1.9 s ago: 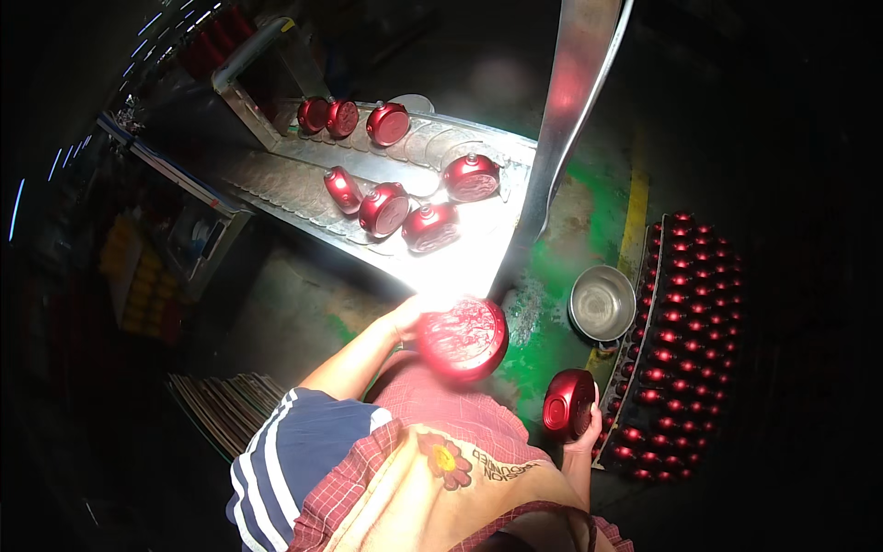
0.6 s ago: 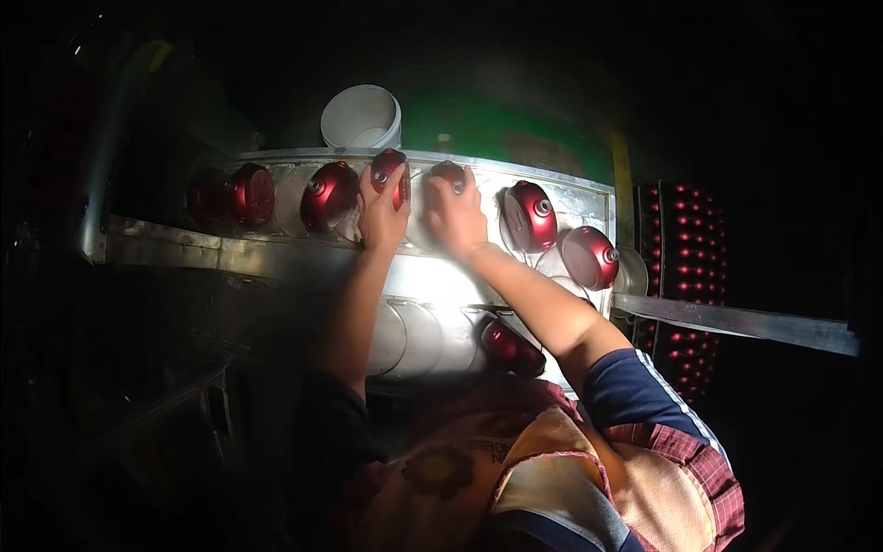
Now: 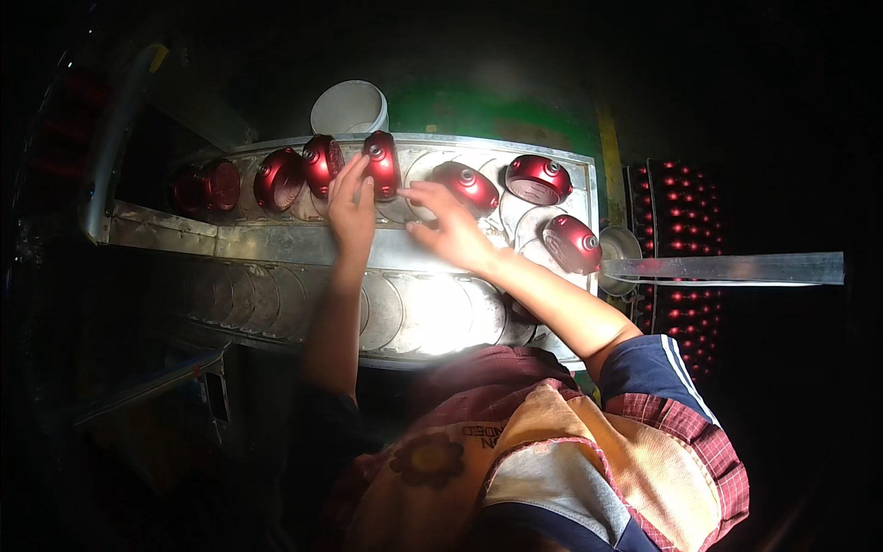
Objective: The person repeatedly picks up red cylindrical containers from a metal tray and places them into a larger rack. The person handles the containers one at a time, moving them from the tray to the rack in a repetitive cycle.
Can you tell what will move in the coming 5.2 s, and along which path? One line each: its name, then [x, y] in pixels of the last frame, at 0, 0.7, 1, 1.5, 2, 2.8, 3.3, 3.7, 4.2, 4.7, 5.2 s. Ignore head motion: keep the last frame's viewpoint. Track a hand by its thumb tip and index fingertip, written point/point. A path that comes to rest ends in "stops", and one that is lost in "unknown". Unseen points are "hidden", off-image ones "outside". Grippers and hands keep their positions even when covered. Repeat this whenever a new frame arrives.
red round bottle: [464, 189] [439, 184] [443, 179] [308, 215] [308, 215] hidden hidden hidden hidden hidden hidden
red round bottle: [571, 244] [571, 244] [571, 244] [464, 171] [441, 223] [441, 223] hidden hidden hidden hidden hidden
red round bottle: hidden hidden hidden hidden hidden [674, 360] [674, 360] [674, 360] [672, 361] [671, 355] [701, 320]
red round bottle: hidden hidden hidden hidden hidden [672, 375] [672, 375] [672, 375] [674, 377] [664, 376] [697, 362]
left hand: [371, 183]/[366, 159] [432, 169]/[431, 153] [435, 154]/[440, 133] [462, 175]/[442, 142] [470, 249]/[441, 229] [669, 342]/[667, 340] [681, 326]/[682, 322] [672, 356]/[676, 355] [666, 369]/[672, 365] [663, 364]/[670, 363] [696, 321]/[704, 316]
right hand: [417, 231]/[406, 194] [641, 335]/[641, 323] [651, 352]/[651, 339] [657, 350]/[657, 339] [652, 354]/[651, 342] [677, 397]/[679, 389] [663, 395]/[667, 393] [654, 373]/[667, 372] [661, 371]/[670, 372] [656, 373]/[659, 376] [689, 374]/[693, 371]

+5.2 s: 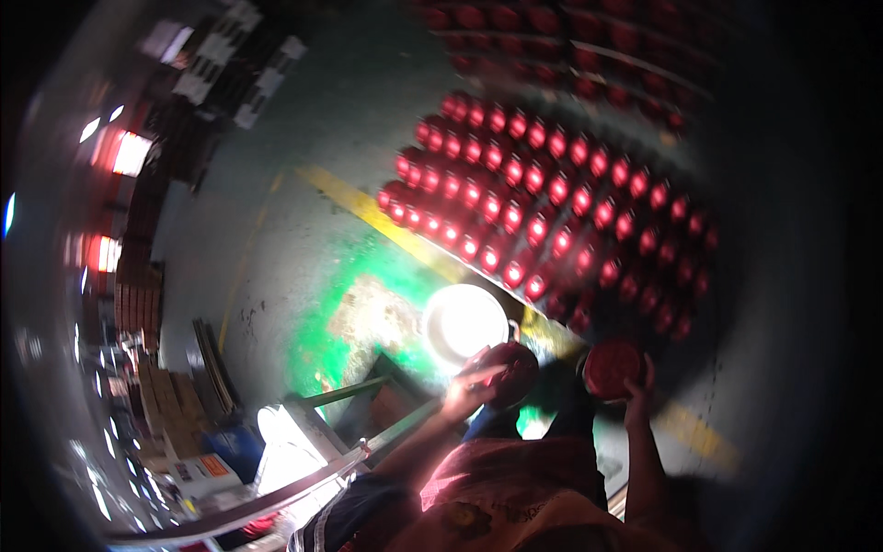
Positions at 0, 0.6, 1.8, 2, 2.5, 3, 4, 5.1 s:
red round bottle: [505, 373] [351, 366] [320, 427] [352, 497] outside [249, 504] [244, 516] [244, 516]
red round bottle: [614, 370] [378, 337] [399, 448] [452, 500] [491, 542] [315, 541] [251, 488] [247, 510]
red round bottle: hidden hidden hidden hidden hidden hidden [286, 543] [313, 534]
left hand: [493, 387]/[503, 364] [333, 371]/[355, 343] [333, 410]/[351, 397] [348, 472]/[366, 462] outside/[306, 547] [253, 489]/[240, 485] [291, 537]/[285, 531] [320, 532]/[311, 524]
right hand: [626, 383]/[647, 353] [415, 303]/[389, 312] [446, 414]/[388, 404] [492, 464]/[436, 467] [513, 519]/[482, 520] [323, 540]/[317, 523] [267, 488]/[249, 476] [394, 543]/[394, 531]

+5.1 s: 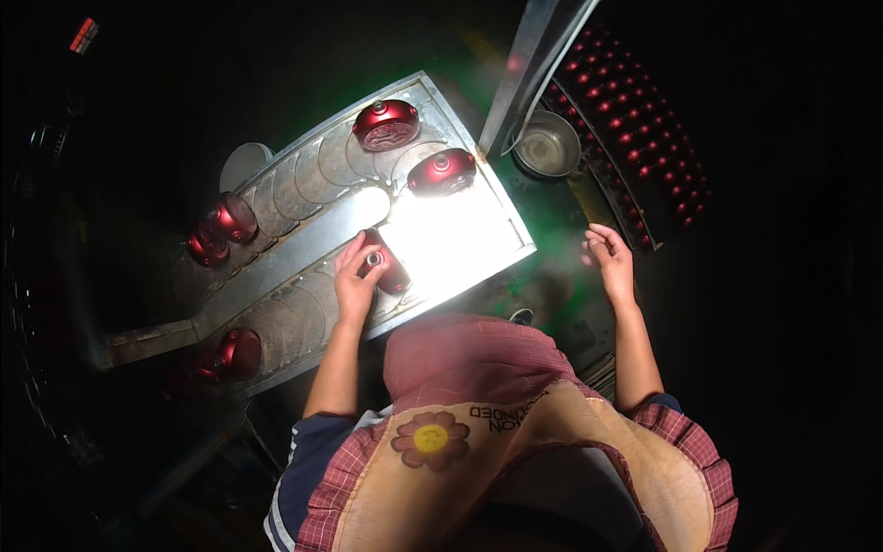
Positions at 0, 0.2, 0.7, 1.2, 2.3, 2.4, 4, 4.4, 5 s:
red round bottle: [384, 262] [428, 255] [522, 207] hidden hidden hidden hidden hidden hidden
red round bottle: hidden [648, 167] [648, 167] [648, 167] [655, 176] [661, 174] [560, 55] [557, 57] [568, 99]
red round bottle: hidden hidden [692, 215] [692, 215] [691, 219] [692, 227] [644, 43] [635, 38] [642, 83]
left hand: [385, 267]/[377, 250] [417, 243]/[407, 223] [597, 193]/[602, 191] [647, 178]/[649, 172] [663, 180]/[670, 178] [670, 180]/[674, 176] [567, 53]/[586, 53] [547, 54]/[571, 47] [554, 93]/[584, 93]
right hand: [592, 240]/[589, 227] [636, 256]/[633, 242] [682, 260]/[681, 251] [676, 276]/[671, 276] [681, 225]/[689, 224] [683, 234]/[692, 235] [641, 52]/[620, 39] [619, 45]/[608, 38] [640, 91]/[617, 79]

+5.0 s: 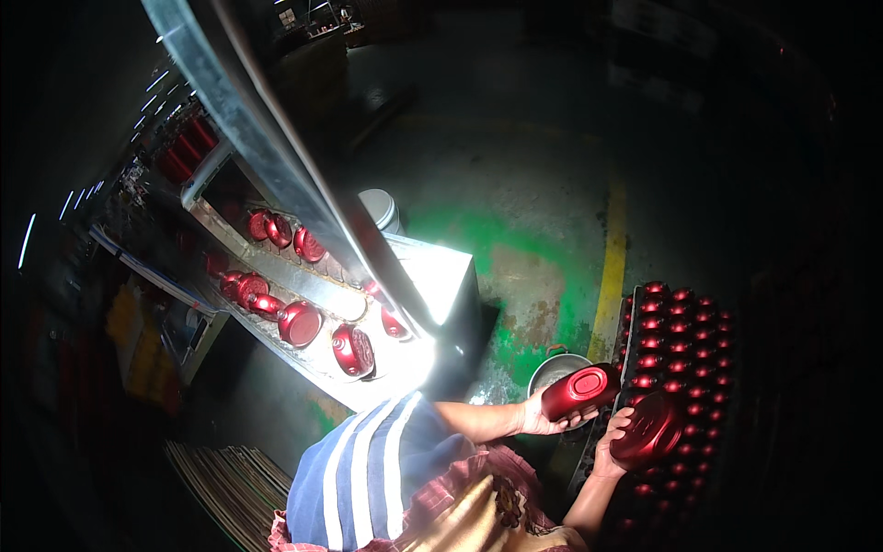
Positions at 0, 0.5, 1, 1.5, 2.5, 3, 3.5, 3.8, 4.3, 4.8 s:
red round bottle: [579, 392] [371, 469] [246, 419] [200, 339] [199, 234] [241, 216] [195, 215] stops
red round bottle: [646, 431] [491, 511] [331, 445] [225, 260] [218, 218] stops
red round bottle: [353, 351] [353, 351] [353, 351] [353, 351] [353, 351] [353, 351] [353, 351] [353, 351] [353, 351] [273, 237]
red round bottle: hidden [238, 301] [238, 301] [238, 301] [238, 301] [238, 301] [288, 338] [283, 342] [303, 361] [353, 319]
red round bottle: hidden [224, 294] [224, 294] [224, 294] [224, 294] [224, 294] [246, 326] [250, 318] [251, 325] [251, 325]
left hand: [569, 378]/[596, 397] [394, 432]/[418, 442] [271, 404]/[287, 406] [210, 344]/[224, 337] [206, 236]/[209, 229] [264, 216]/[261, 202] [251, 341]/[258, 334] [256, 325]/[261, 321] [256, 299]/[258, 281] [274, 228]/[277, 219]
right hand: [650, 433]/[639, 408] [533, 498]/[514, 473] [394, 438]/[374, 423] [271, 260]/[285, 242] [255, 243]/[264, 231] [244, 343]/[255, 338] [301, 352]/[321, 353] [296, 350]/[319, 354] [316, 369]/[340, 371] [335, 437]/[356, 443]

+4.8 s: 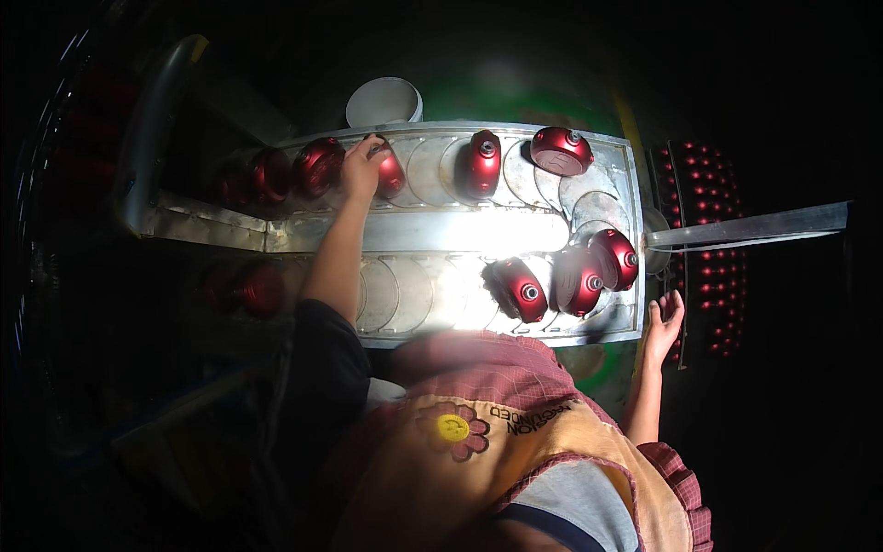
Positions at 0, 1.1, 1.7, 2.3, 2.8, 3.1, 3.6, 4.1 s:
red round bottle: [577, 282] [650, 228] [657, 193] [657, 193] [657, 193] [657, 193] hidden hidden
red round bottle: [259, 290] [378, 308] [505, 281] [505, 281] [505, 281] [505, 281] hidden hidden
left hand: [388, 154]/[382, 142] [386, 303]/[341, 300] [452, 333]/[444, 330] [655, 341]/[650, 346] [702, 329]/[694, 344] [706, 307]/[701, 316] [715, 295]/[715, 287] [703, 295]/[709, 289]
right hand: [653, 303]/[673, 290] [681, 262]/[685, 237] [688, 315]/[693, 297] [698, 344]/[695, 330] [747, 349]/[749, 337] [743, 349]/[744, 342] [725, 335]/[730, 333] [712, 326]/[721, 324]

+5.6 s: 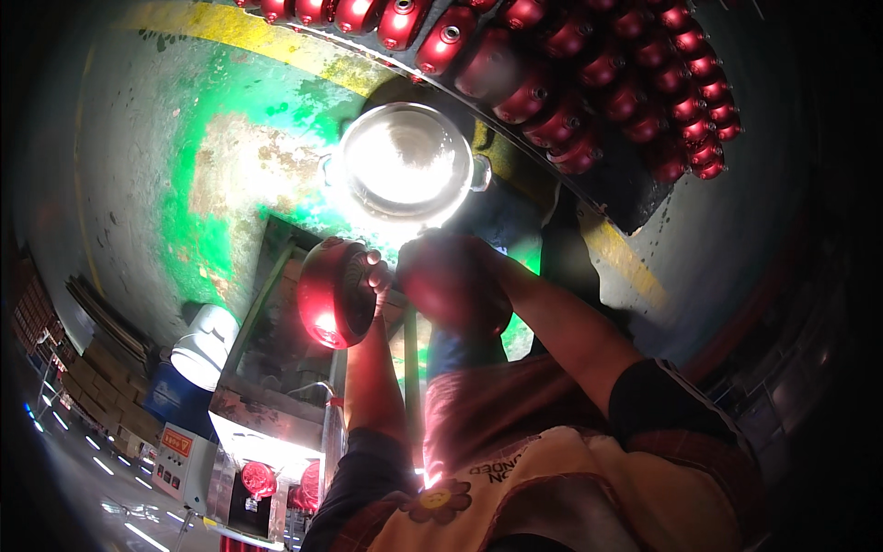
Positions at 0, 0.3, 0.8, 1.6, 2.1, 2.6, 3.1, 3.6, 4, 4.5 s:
red round bottle: [337, 293] [340, 288] [443, 276] [623, 179] [617, 194] stops
red round bottle: [450, 282] [463, 280] [590, 264] [651, 210] [645, 216] stops
red round bottle: [575, 152] [575, 152] [575, 152] [575, 152] [568, 144] [528, 229] [367, 299] [341, 300] [378, 293] [574, 190]
red round bottle: [673, 164] [673, 164] [673, 164] [673, 164] [657, 157] [687, 207] [464, 281] [446, 291] [516, 295] [705, 224]
left hand: [340, 265]/[351, 252] [341, 266]/[351, 249] [448, 252]/[444, 234] [608, 211]/[630, 203] [569, 172]/[581, 152] [507, 231]/[489, 195] [369, 270]/[387, 253] [349, 269]/[369, 251] [381, 261]/[407, 243] [562, 197]/[567, 168]
right hand: [426, 250]/[403, 247] [431, 251]/[407, 248] [604, 239]/[583, 223] [633, 220]/[650, 205] [641, 159]/[664, 144] [706, 222]/[708, 199] [439, 241]/[421, 235] [424, 248]/[406, 247] [502, 245]/[479, 240] [717, 235]/[724, 225]

